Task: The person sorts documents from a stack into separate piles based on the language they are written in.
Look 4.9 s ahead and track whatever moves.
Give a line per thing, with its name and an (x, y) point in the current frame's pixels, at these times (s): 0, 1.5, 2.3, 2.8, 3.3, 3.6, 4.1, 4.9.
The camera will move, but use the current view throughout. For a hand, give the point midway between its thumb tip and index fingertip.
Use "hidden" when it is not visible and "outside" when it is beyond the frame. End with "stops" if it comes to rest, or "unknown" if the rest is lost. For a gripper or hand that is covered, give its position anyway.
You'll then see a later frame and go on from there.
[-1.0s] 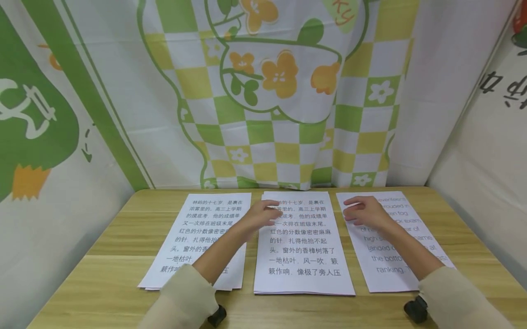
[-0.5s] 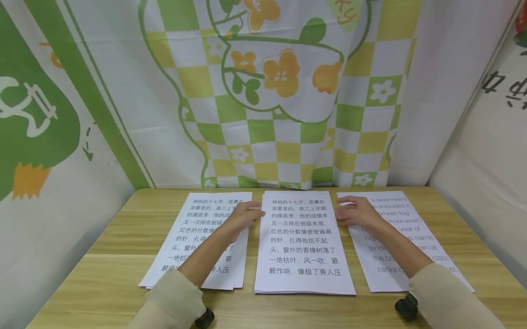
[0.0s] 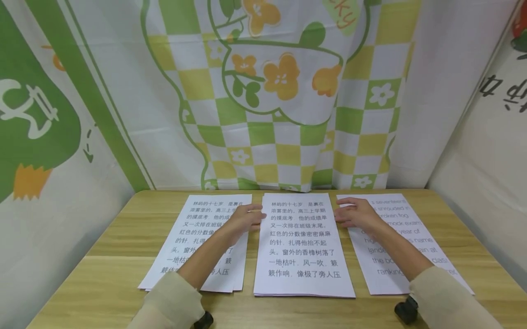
white sheet with Chinese text: (300, 239) (299, 238) (302, 235) (303, 235) (301, 236) (300, 234) (292, 234) (255, 234)
left hand: (257, 210) (257, 210) (255, 209) (257, 210) (256, 208) (254, 207) (244, 206) (213, 207)
right hand: (328, 206) (324, 209) (327, 204) (329, 203) (327, 204) (325, 202) (317, 201) (284, 203)

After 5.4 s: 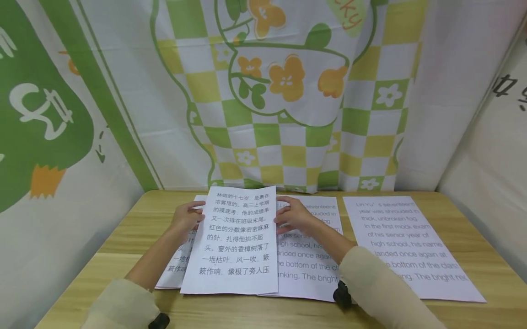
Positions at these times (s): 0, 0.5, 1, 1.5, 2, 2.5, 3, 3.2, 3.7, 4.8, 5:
white sheet with Chinese text: (237, 236) (218, 236) stops
left hand: (199, 208) (185, 209) (181, 211) (180, 209) (217, 207) (248, 214) (256, 212) stops
right hand: (268, 207) (253, 213) (247, 216) (248, 217) (277, 219) (310, 214) (324, 210) (326, 208) stops

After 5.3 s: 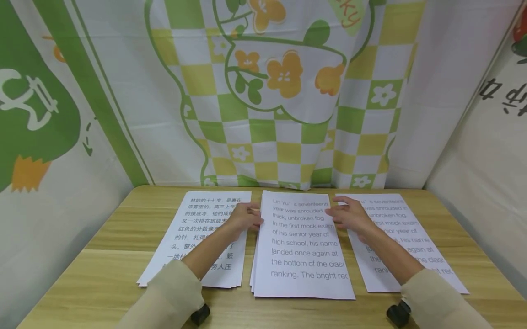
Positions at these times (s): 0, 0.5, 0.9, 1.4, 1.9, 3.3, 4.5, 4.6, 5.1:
white sheet with English text: (301, 239) (301, 238) (299, 236) (297, 234) (297, 237) (341, 236) (382, 238) (386, 238) (388, 237)
left hand: (255, 212) (258, 211) (258, 209) (256, 208) (255, 210) (289, 212) (331, 220) (334, 221) (340, 223)
right hand: (321, 204) (320, 204) (319, 206) (321, 206) (327, 208) (360, 203) (395, 204) (400, 204) (406, 207)

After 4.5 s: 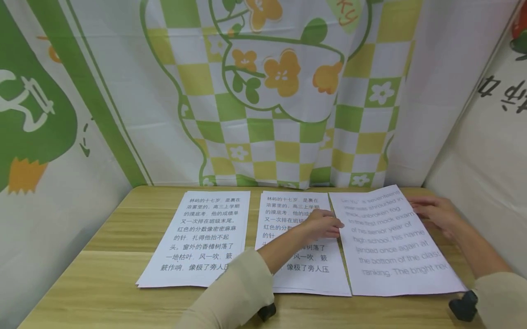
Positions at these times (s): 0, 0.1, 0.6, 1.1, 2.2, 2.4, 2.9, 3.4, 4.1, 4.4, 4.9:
left hand: (330, 219) (333, 220) (339, 222) (337, 224) (264, 208) (255, 206) stops
right hand: (394, 202) (399, 202) (405, 205) (387, 202) (323, 205) stops

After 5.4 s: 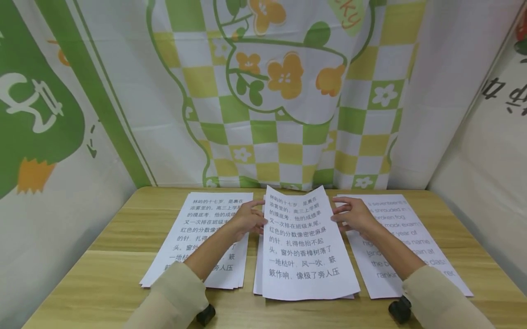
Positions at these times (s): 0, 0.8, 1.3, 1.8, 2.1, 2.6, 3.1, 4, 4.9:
white sheet with Chinese text: (302, 239) (282, 235) (262, 233) (243, 229) (230, 228) (211, 237) stops
left hand: (259, 210) (240, 202) (221, 203) (204, 202) (192, 203) (177, 209) (169, 210) (179, 211) (244, 213)
right hand: (323, 207) (307, 204) (290, 203) (275, 203) (263, 204) (245, 213) (240, 213) (248, 213) (320, 205)

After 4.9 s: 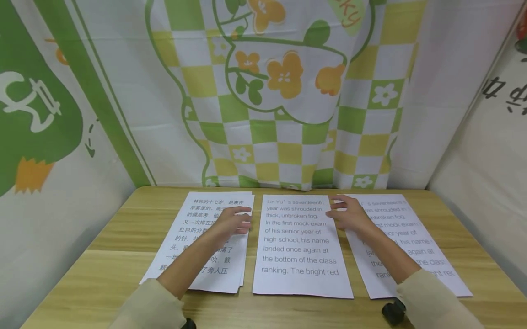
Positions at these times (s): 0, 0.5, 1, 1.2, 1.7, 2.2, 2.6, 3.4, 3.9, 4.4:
white sheet with English text: (298, 239) (298, 239) (298, 239) (299, 240) (298, 241) (298, 242) (298, 241) (330, 233) (354, 237) (371, 239)
left hand: (243, 213) (251, 213) (250, 212) (250, 211) (253, 208) (256, 213) (257, 213) (280, 207) (302, 210) (319, 214)
right hand: (319, 205) (322, 205) (322, 206) (322, 204) (323, 202) (320, 211) (321, 211) (349, 201) (365, 202) (381, 203)

